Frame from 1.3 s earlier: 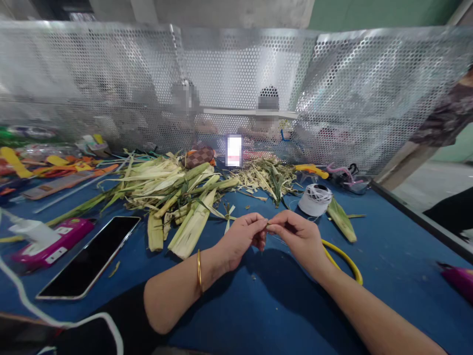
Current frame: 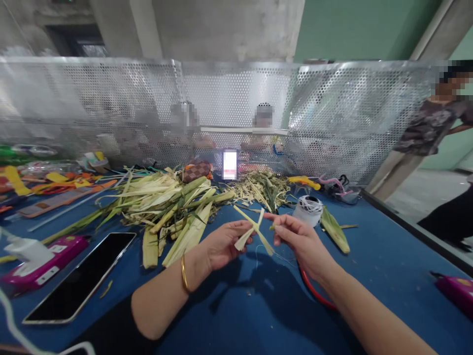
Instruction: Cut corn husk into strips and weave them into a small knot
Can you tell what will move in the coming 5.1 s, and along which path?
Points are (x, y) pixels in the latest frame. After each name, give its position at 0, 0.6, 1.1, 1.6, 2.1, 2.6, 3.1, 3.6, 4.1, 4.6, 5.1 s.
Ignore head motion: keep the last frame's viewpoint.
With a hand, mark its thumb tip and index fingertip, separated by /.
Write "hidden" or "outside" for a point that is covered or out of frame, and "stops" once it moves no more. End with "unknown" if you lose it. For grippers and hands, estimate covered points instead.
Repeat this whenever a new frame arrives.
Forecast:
crossed corn husk strip knot: (256, 227) (265, 237) (265, 245) (257, 238) (256, 238) (256, 237) (252, 237) (262, 240) (264, 237) (262, 237) (260, 242)
small green husk piece: (272, 228) (269, 233) (267, 237) hidden hidden hidden hidden hidden hidden hidden hidden
left hand: (255, 227)/(251, 228) (266, 244)/(271, 239) (270, 244)/(271, 247) (263, 240)/(265, 244) (263, 239)/(267, 243) (262, 235)/(265, 242) (264, 236)/(259, 247) (263, 239)/(268, 245) (268, 240)/(268, 240) (269, 240)/(264, 238) (269, 245)/(268, 246)
right hand: (274, 225)/(277, 232) (270, 228)/(273, 232) (268, 235)/(269, 237) (269, 235)/(265, 240) (266, 236)/(261, 240) (267, 239)/(258, 243) (259, 250)/(250, 252) (262, 238)/(268, 244) (267, 232)/(270, 238) (267, 235)/(268, 229) (266, 238)/(266, 235)

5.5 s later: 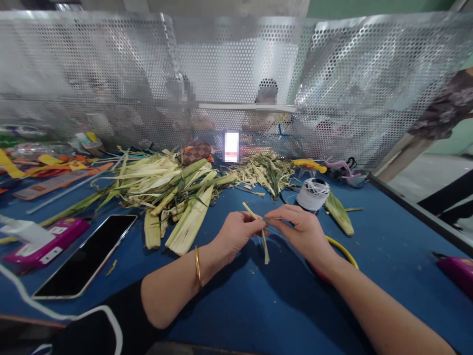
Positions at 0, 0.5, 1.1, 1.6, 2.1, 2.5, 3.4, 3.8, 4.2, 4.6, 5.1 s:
crossed corn husk strip knot: (262, 223) (264, 223) (251, 216) (261, 225) (257, 221) (265, 238) (259, 226) (272, 235) (257, 215) (258, 223) (272, 237)
left hand: (267, 224)/(269, 227) (271, 225)/(270, 229) (256, 210)/(254, 216) (266, 222)/(267, 224) (265, 218)/(261, 220) (278, 240)/(273, 245) (265, 227)/(264, 226) (285, 241)/(274, 235) (263, 214)/(262, 214) (265, 223)/(265, 223) (284, 241)/(275, 235)
right hand: (271, 219)/(265, 222) (272, 218)/(269, 228) (273, 229)/(271, 232) (269, 220)/(276, 225) (272, 224)/(274, 227) (273, 224)/(273, 230) (271, 226)/(265, 233) (271, 221)/(278, 226) (268, 223)/(270, 233) (267, 230)/(266, 241) (271, 218)/(277, 226)

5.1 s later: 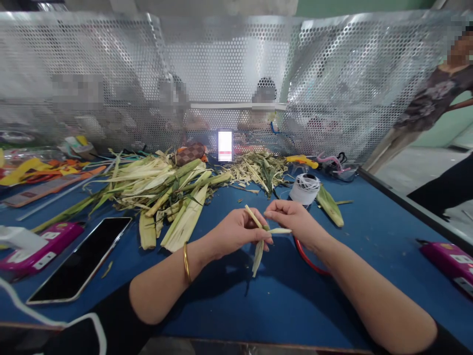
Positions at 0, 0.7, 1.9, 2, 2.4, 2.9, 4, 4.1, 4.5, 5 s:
crossed corn husk strip knot: (263, 231) (260, 235) (250, 213) (252, 216) (261, 222) (258, 237) (252, 240) (252, 241) (252, 241) (253, 246)
thin white thread: hidden (264, 225) hidden hidden (263, 217) (260, 225) (247, 228) (247, 229) hidden hidden
left hand: (274, 234)/(266, 229) (268, 235)/(262, 233) (253, 212)/(252, 213) (253, 215)/(253, 217) (256, 221)/(256, 222) (256, 228)/(260, 233) (244, 229)/(239, 236) (244, 228)/(238, 235) (250, 226)/(250, 231) (256, 238)/(258, 237)
right hand: (262, 214)/(269, 221) (265, 216)/(266, 223) (255, 219)/(263, 228) (256, 222)/(262, 232) (265, 212)/(267, 219) (264, 223)/(264, 228) (262, 233)/(260, 242) (263, 235)/(261, 245) (259, 236)/(260, 243) (260, 231)/(261, 238)

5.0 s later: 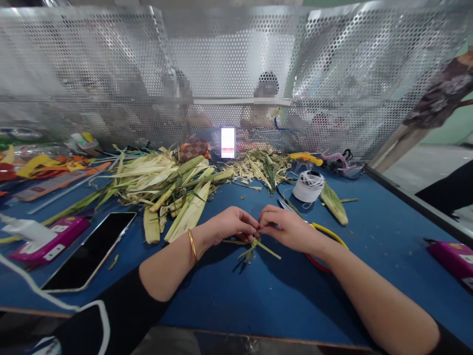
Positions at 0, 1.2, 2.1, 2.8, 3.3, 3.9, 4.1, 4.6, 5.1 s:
crossed corn husk strip knot: (255, 242) (257, 241) (256, 239) (257, 236) (258, 232) (258, 229) (259, 229) (256, 229) (254, 225)
left hand: (259, 234)/(261, 233) (267, 233)/(263, 234) (263, 225)/(260, 225) (261, 226)/(260, 223) (253, 222)/(258, 222) (258, 218)/(264, 218) (258, 218)/(264, 218) (256, 212)/(257, 216) (247, 212)/(246, 218)
right hand: (263, 228)/(263, 234) (260, 214)/(263, 220) (263, 224)/(262, 227) (264, 220)/(259, 211) (267, 228)/(256, 217) (259, 222)/(259, 223) (259, 222)/(260, 224) (263, 221)/(263, 223) (266, 222)/(269, 225)

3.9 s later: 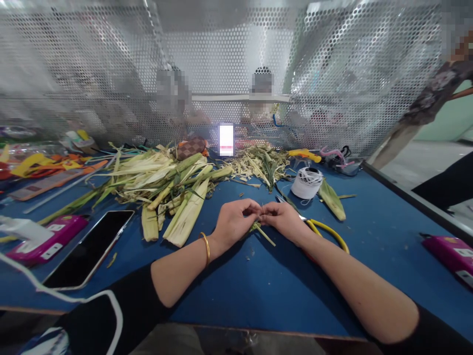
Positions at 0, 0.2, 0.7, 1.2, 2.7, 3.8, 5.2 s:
crossed corn husk strip knot: (256, 226) (257, 226) (255, 226) (252, 221) (251, 230) (255, 211) (239, 197)
red and yellow scissors: (307, 221) (307, 221) (307, 221) (307, 221) (307, 221) (307, 221) (282, 203)
thin white thread: hidden hidden (257, 215) (253, 217) (250, 206) (258, 198) hidden
left hand: (256, 215)/(262, 215) (256, 215)/(262, 215) (254, 209)/(255, 213) (246, 209)/(244, 215) (247, 193)/(247, 200) (263, 209)/(261, 215) (242, 195)/(242, 201)
right hand: (258, 218)/(257, 220) (258, 218)/(259, 221) (261, 218)/(262, 220) (264, 219)/(267, 222) (257, 215)/(261, 220) (270, 198)/(273, 200) (281, 218)/(275, 206)

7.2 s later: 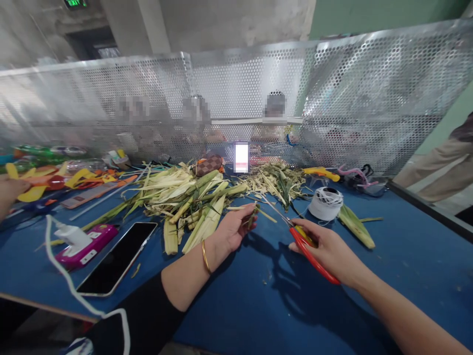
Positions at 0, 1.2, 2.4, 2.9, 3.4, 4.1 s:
crossed corn husk strip knot: (256, 208) (257, 214) (284, 235) (284, 235) (279, 227) (257, 210)
red and yellow scissors: (291, 226) (285, 230) (301, 223) (302, 223) (300, 220) (303, 231)
left hand: (255, 208)/(254, 207) (255, 212)/(256, 209) (290, 238)/(284, 234) (290, 238)/(282, 236) (288, 232)/(281, 228) (260, 216)/(259, 217)
right hand: (287, 245)/(288, 225) (287, 242)/(282, 222) (287, 240)/(292, 219) (286, 240)/(292, 220) (291, 236)/(293, 218) (302, 244)/(298, 225)

